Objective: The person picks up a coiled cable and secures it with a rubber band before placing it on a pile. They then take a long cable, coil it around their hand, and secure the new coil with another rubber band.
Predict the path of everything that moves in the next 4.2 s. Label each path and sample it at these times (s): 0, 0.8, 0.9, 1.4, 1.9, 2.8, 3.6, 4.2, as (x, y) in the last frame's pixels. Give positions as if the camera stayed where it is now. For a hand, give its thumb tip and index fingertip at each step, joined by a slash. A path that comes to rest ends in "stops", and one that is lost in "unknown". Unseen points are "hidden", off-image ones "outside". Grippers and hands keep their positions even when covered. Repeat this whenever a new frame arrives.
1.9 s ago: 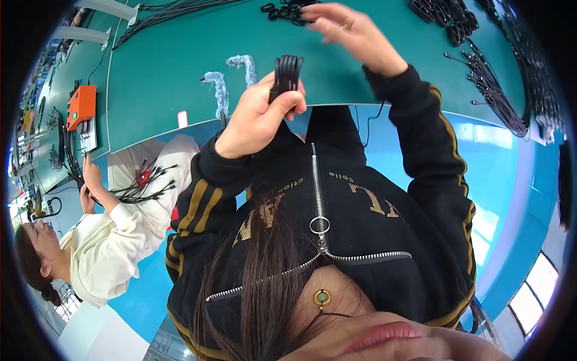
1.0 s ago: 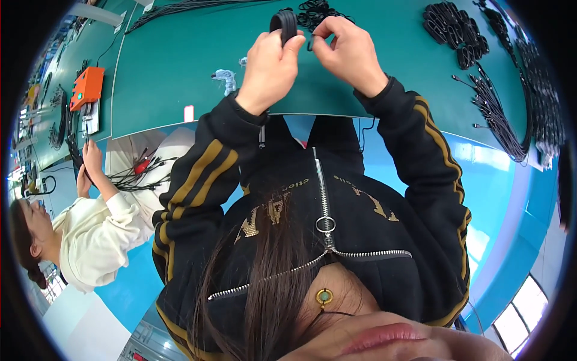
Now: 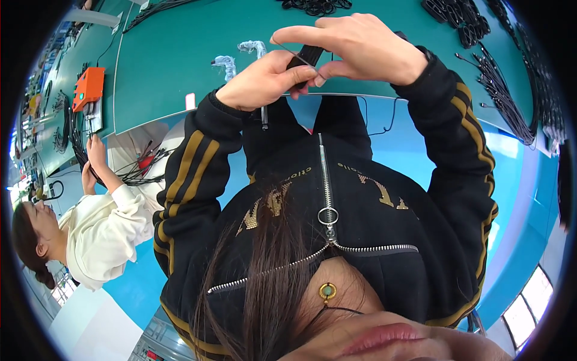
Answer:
coiled black cable: (305, 61) (290, 53) (289, 53) (294, 53) (297, 49) (308, 57) (311, 63) (316, 59)
black rubber band: (294, 54) (287, 56) (288, 55) (293, 57) (296, 52) (308, 55) (312, 63) (317, 58)
left hand: (312, 69)/(310, 80) (299, 61)/(308, 72) (300, 62)/(309, 72) (304, 66)/(309, 70) (297, 51)/(310, 59) (306, 77)/(317, 79) (298, 63)/(313, 65) (309, 75)/(320, 77)
right hand: (318, 53)/(280, 30) (308, 48)/(304, 45) (307, 42)/(308, 41) (306, 45)/(311, 48) (311, 34)/(305, 26) (317, 37)/(311, 35) (320, 42)/(314, 37) (324, 39)/(318, 35)

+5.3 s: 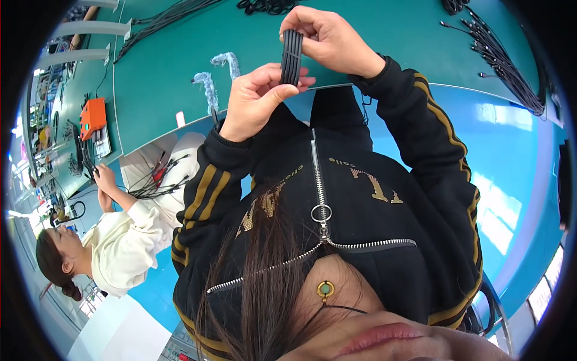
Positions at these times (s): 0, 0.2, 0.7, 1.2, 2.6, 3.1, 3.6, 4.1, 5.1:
coiled black cable: (291, 57) (292, 45) outside outside hidden hidden hidden hidden hidden
black rubber band: (291, 55) (292, 43) hidden hidden hidden hidden hidden hidden hidden
long black cable: hidden hidden hidden hidden outside (298, 75) (262, 80) (255, 103) (255, 98)
left hand: (294, 85)/(302, 81) (297, 78)/(302, 72) (291, 74)/(296, 55) (250, 85)/(255, 73) (130, 42)/(127, 38) (271, 69)/(251, 64) (256, 93)/(287, 125) (179, 59)/(228, 52) (255, 79)/(279, 59)
right hand: (284, 44)/(277, 24) (302, 37)/(296, 29) outside outside unknown

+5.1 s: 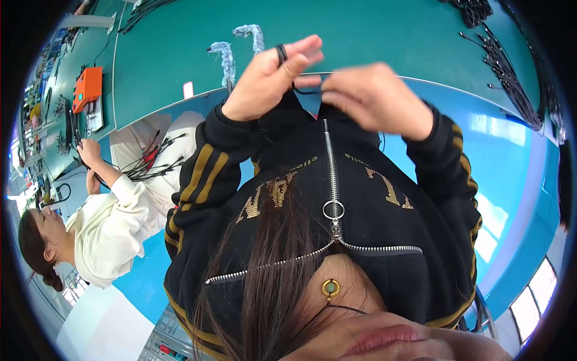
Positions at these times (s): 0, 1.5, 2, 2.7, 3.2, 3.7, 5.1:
long black cable: (288, 70) (305, 79) (267, 56) (307, 75) (318, 79) (314, 65) (300, 54)
left hand: (297, 49)/(316, 38) (320, 77)/(335, 68) (254, 24)/(291, 15) (321, 72)/(338, 78) (339, 91)/(349, 90) (325, 89)/(336, 81) (311, 67)/(316, 71)
right hand: (331, 98)/(326, 89) (336, 66)/(332, 62) (332, 115)/(324, 103) (318, 55)/(293, 51) (323, 88)/(280, 64) (299, 69)/(291, 70) (314, 12)/(299, 6)

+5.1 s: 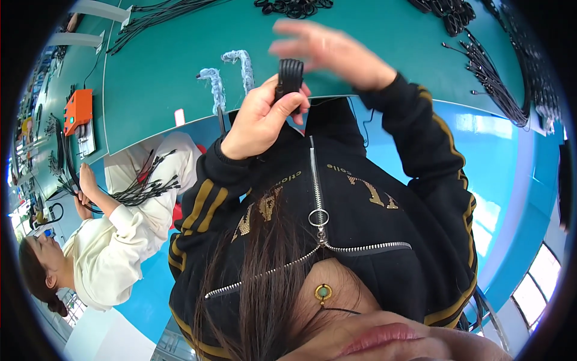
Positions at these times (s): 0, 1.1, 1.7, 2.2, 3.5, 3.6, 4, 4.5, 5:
long black cable: (289, 83) (262, 41) (269, 60) (291, 71) (300, 82) (302, 83) (300, 71) (306, 62) (405, 15)
black rubber band: hidden (277, 42) (311, 47) (286, 76) (301, 79) (302, 80) (300, 69) hidden hidden
left hand: (300, 97)/(304, 99) (277, 43)/(276, 46) (282, 63)/(288, 71) (299, 93)/(305, 99) (288, 86)/(295, 85) (289, 86)/(295, 84) (297, 90)/(294, 78) (310, 87)/(298, 68) (297, 91)/(296, 75)
right hand: (302, 38)/(287, 31) (282, 36)/(286, 30) (322, 59)/(309, 50) (309, 74)/(294, 73) (301, 67)/(292, 62) (299, 66)/(291, 58) (305, 55)/(300, 52) (303, 65)/(297, 48) (399, 17)/(403, 7)

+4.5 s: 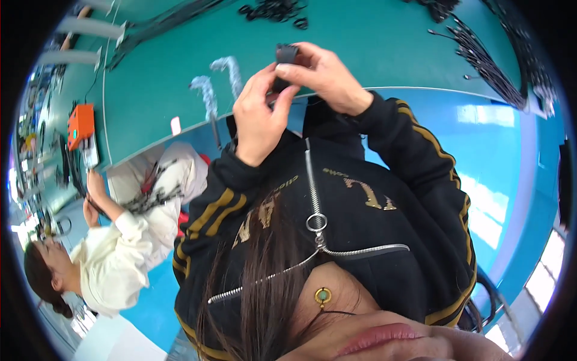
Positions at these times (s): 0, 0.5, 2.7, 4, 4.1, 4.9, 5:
long black cable: (285, 65) (382, 6) hidden hidden hidden hidden hidden
long black cable: hidden hidden (202, 3) (266, 85) (261, 85) (283, 112) (284, 110)
left hand: (292, 89)/(279, 72) (279, 94)/(277, 79) outside (253, 87)/(287, 109) (239, 82)/(281, 103) (300, 113)/(328, 111) (290, 98)/(326, 101)
right hand: (281, 69)/(276, 53) (376, 9)/outside unknown

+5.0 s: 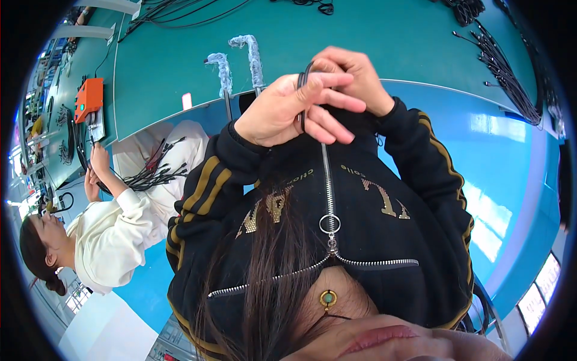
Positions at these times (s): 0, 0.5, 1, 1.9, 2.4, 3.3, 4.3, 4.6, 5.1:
long black cable: (303, 88) (283, 97) (280, 85) (272, 74) (297, 94) (281, 82) (290, 79) (289, 76) (299, 72)
left hand: (312, 73)/(348, 83) (243, 35)/(277, 29) (282, 56)/(334, 63) (258, 39)/(295, 26) (305, 88)/(336, 97) (282, 62)/(322, 59) (300, 75)/(323, 76) (302, 71)/(324, 78) (318, 86)/(326, 83)
right hand: (315, 65)/(313, 66) (351, 135)/(343, 125) (312, 87)/(306, 83) (326, 129)/(318, 122) (317, 79)/(311, 80) (313, 77)/(305, 70) (302, 52)/(282, 49) (305, 40)/(265, 57) (282, 80)/(269, 80)

